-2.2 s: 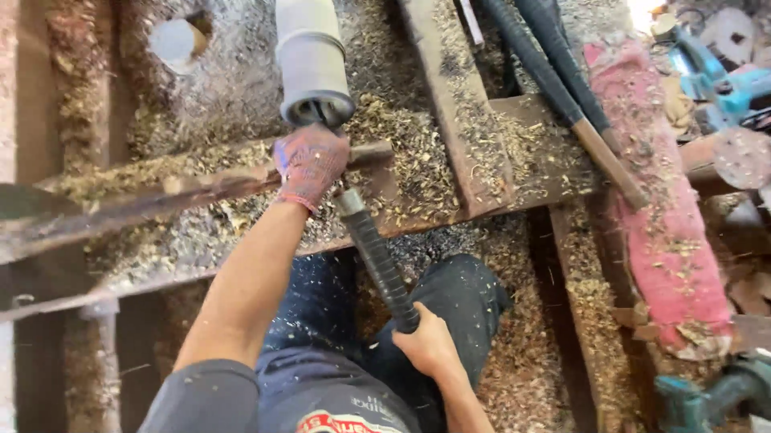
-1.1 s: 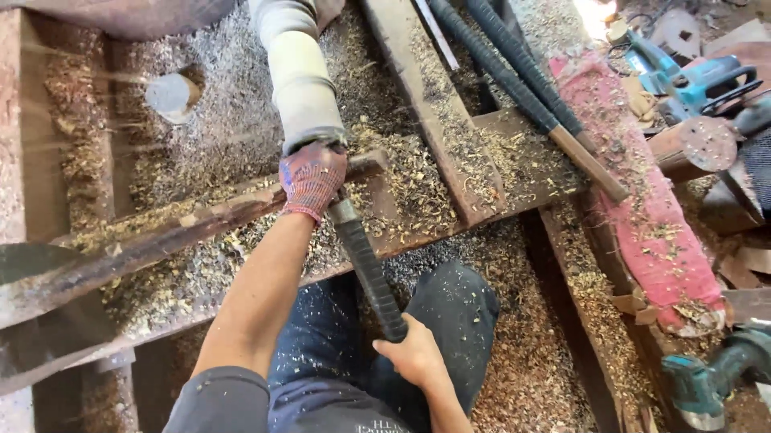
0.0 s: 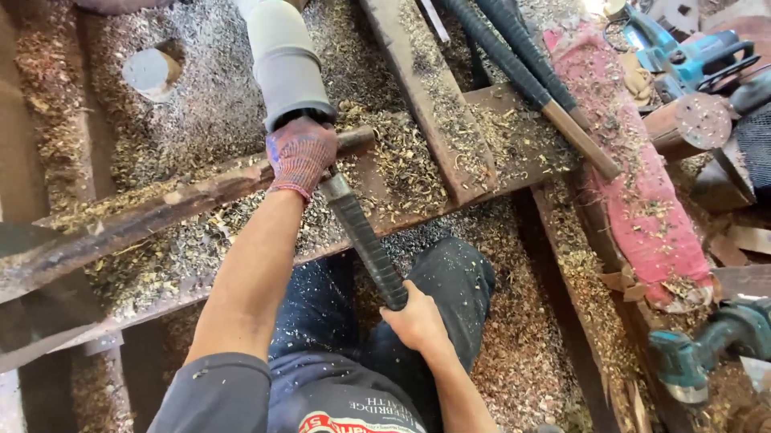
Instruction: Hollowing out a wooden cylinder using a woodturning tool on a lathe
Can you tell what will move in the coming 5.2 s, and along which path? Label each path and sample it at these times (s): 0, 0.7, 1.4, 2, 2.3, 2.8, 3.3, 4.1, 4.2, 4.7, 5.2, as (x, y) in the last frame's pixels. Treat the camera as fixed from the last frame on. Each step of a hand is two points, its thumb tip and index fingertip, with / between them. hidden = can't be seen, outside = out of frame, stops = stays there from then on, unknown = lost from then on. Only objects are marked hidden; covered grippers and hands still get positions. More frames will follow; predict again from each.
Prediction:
long turning tool with black-wrapped handle: (341, 200) (345, 202) (353, 208) (339, 199) (343, 199) (342, 201) (345, 204) (351, 215) (355, 222) (352, 214) (345, 205)
long notched wooden tool rest bar: (181, 204) (183, 206) (183, 213) (182, 212) (182, 207) (178, 211) (180, 213) (186, 221) stops
left hand: (327, 126)/(309, 143) (331, 127)/(312, 145) (331, 133)/(323, 159) (321, 130)/(312, 139) (325, 129)/(315, 132) (323, 128)/(317, 145) (325, 130)/(313, 147) (334, 141)/(321, 158) (333, 147)/(323, 176) (336, 140)/(316, 166) (326, 138)/(318, 157)
right hand: (382, 309)/(394, 301) (389, 308)/(401, 298) (403, 314)/(411, 298) (376, 311)/(386, 302) (382, 310)/(391, 298) (385, 310)/(401, 281) (389, 311)/(404, 281) (396, 324)/(408, 292) (404, 332)/(413, 302) (401, 318)/(414, 286) (392, 312)/(403, 282)

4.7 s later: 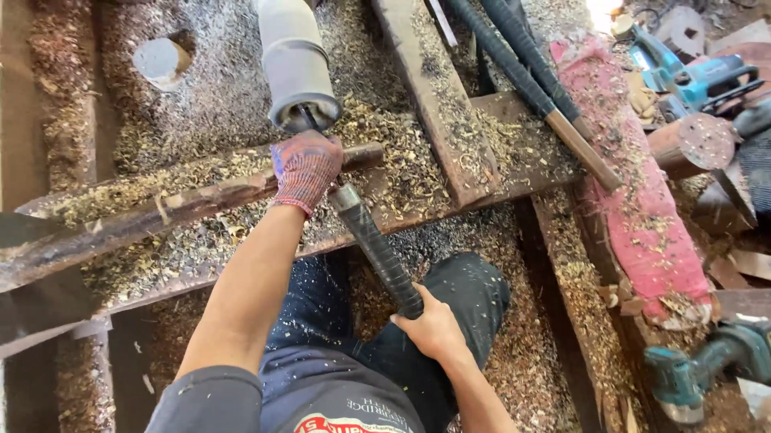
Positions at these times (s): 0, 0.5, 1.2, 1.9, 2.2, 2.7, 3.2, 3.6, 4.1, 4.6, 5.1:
long turning tool with black-wrapped handle: (351, 209) (343, 200) (336, 194) (347, 204) (357, 224) (407, 330) (450, 315) (450, 299) (451, 297) (448, 295) (442, 298)
long notched wooden tool rest bar: (186, 204) (183, 203) (181, 199) (178, 207) (191, 218) (196, 233) stops
left hand: (338, 135)/(317, 160) (328, 131)/(319, 151) (325, 123)/(320, 145) (332, 129)/(309, 145) (338, 148)/(326, 180) (309, 170)/(295, 113) (327, 137)/(312, 134) (322, 160)/(310, 163) (333, 158)/(323, 110) (320, 174)/(313, 179) (284, 106)/(264, 115)
right hand: (394, 316)/(409, 286) (385, 309)/(398, 281) (364, 309)/(382, 282) (388, 313)/(404, 285) (401, 336)/(415, 301) outside/(446, 424) outside/(462, 421) (462, 427)/(467, 411) (461, 425)/(469, 411) (454, 425)/(463, 415) (442, 429)/(454, 418)

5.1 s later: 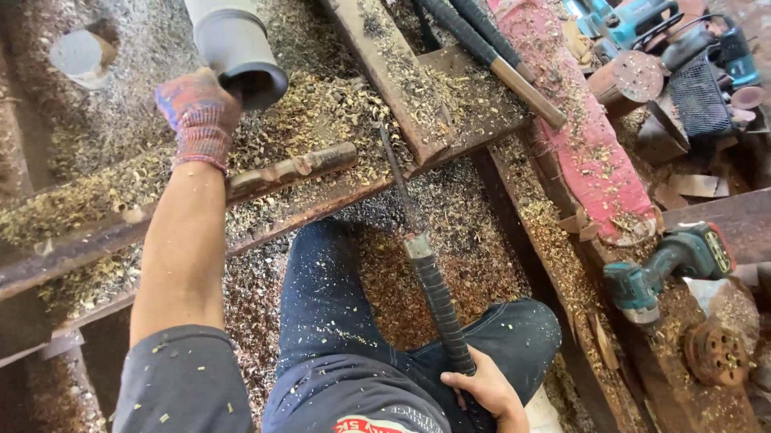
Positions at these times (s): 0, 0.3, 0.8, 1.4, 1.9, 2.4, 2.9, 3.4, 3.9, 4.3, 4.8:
long turning tool with black-wrapped handle: (422, 257) (424, 259) (386, 290) (354, 256) (328, 221) (331, 227) (339, 246) (335, 242) (331, 233) (326, 220) (321, 208)
long notched wooden tool rest bar: (159, 215) (159, 215) (159, 215) (159, 215) (131, 191) (138, 195) (155, 202) (154, 196) (151, 192) (145, 186) (135, 184)
left hand: (234, 85)/(214, 97) (237, 89)/(218, 97) (95, 259)/(49, 264) (196, 194)/(190, 197) (291, 112)/(276, 138) (287, 119)/(275, 145) (287, 138)/(281, 170) (282, 131)/(277, 158) (282, 121)/(272, 144) (274, 111)/(271, 143) (268, 98)/(263, 127)
right hand: (439, 376)/(448, 364) (442, 382)/(451, 370) (443, 409)/(431, 364) (408, 366)/(411, 337) (383, 332)/(387, 315) (394, 333)/(397, 319) (409, 354)/(409, 337) (403, 348)/(401, 330) (392, 335)/(396, 318) (388, 323)/(392, 307) (383, 308)/(384, 293)

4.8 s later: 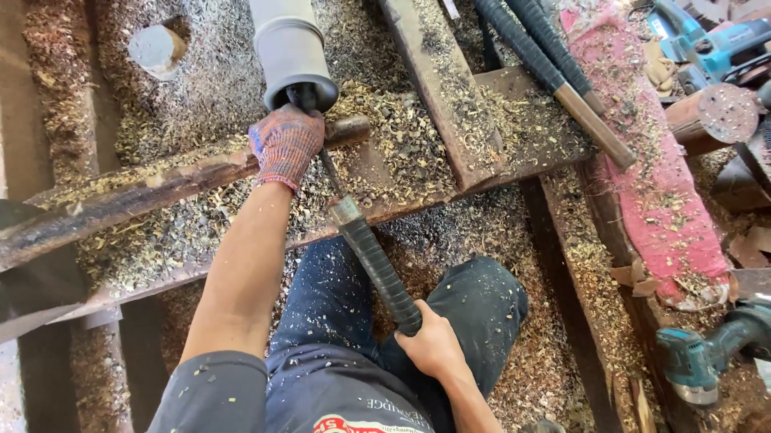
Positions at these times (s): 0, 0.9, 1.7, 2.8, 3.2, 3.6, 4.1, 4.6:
long turning tool with black-wrapped handle: (351, 223) (363, 260) (362, 265) (358, 255) (357, 251) (356, 247) (359, 241) (356, 235)
long notched wooden tool rest bar: (175, 188) (189, 213) (194, 216) (195, 205) (194, 201) (192, 197) (193, 191) (192, 188)
left hand: (312, 108)/(304, 136) (322, 150)/(313, 175) (322, 152)/(314, 181) (320, 142)/(314, 169) (319, 138)/(314, 161) (320, 135)/(313, 161) (320, 131)/(311, 156) (318, 124)/(307, 149)
right hand: (399, 334)/(402, 317) (414, 373)/(421, 353) (414, 382)/(422, 363) (407, 369)/(414, 347) (407, 364)/(414, 344) (406, 358)/(414, 338) (407, 352)/(416, 329) (407, 346)/(414, 325)

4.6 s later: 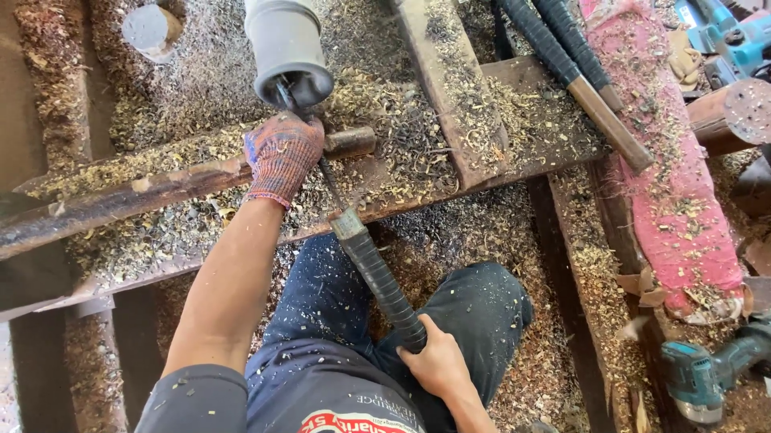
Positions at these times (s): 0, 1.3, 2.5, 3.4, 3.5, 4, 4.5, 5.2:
long turning tool with black-wrapped handle: (352, 235) (352, 219) (348, 207) (343, 193) (342, 192) (339, 189) stops
long notched wooden tool rest bar: (173, 188) (168, 180) (158, 175) (154, 174) (153, 172) (152, 173) (152, 177) (157, 177)
left hand: (314, 118)/(302, 143) (311, 102)/(306, 134) (311, 98)/(305, 127) (315, 98)/(308, 129) (317, 102)/(309, 130) (315, 105)/(313, 132) (314, 99)/(310, 130) (317, 98)/(310, 133)
right hand: (400, 349)/(409, 327) (401, 330)/(407, 312) (395, 317)/(403, 296) (387, 306)/(396, 286) (386, 305)/(396, 286) (380, 303)/(389, 286) (371, 300)/(394, 269) (378, 299)/(387, 281)

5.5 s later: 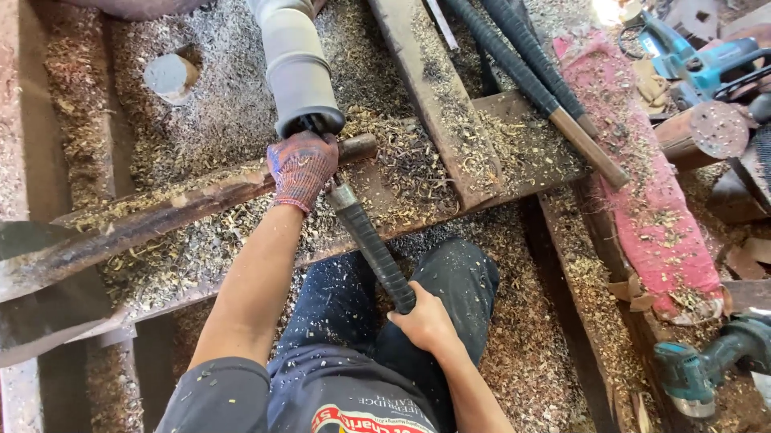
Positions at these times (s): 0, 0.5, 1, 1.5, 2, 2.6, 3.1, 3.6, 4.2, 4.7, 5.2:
long turning tool with black-wrapped handle: (347, 208) (364, 234) (356, 219) (345, 209) (339, 205) (345, 208) (360, 222) (358, 224) (345, 207) (341, 204) (350, 211)
long notched wooden tool rest bar: (183, 209) (196, 224) (199, 215) (190, 209) (188, 205) (194, 205) (200, 216) (204, 217) (196, 208) stops
left hand: (330, 139)/(322, 159) (346, 159)/(335, 191) (342, 146)/(333, 177) (331, 135)/(323, 164) (328, 131)/(320, 158) (331, 132)/(324, 160) (339, 147)/(328, 170) (343, 154)/(332, 183) (332, 141)/(324, 162) (330, 129)/(321, 161) (335, 138)/(320, 161)
right hand: (392, 312)/(400, 299) (412, 344)/(419, 326) (402, 322)/(409, 307) (388, 315)/(396, 291) (369, 315)/(384, 289) (388, 313)/(400, 282) (406, 325)/(417, 295) (404, 330)/(412, 301) (380, 313)/(394, 285) (376, 313)/(391, 282) (396, 313)/(409, 284)

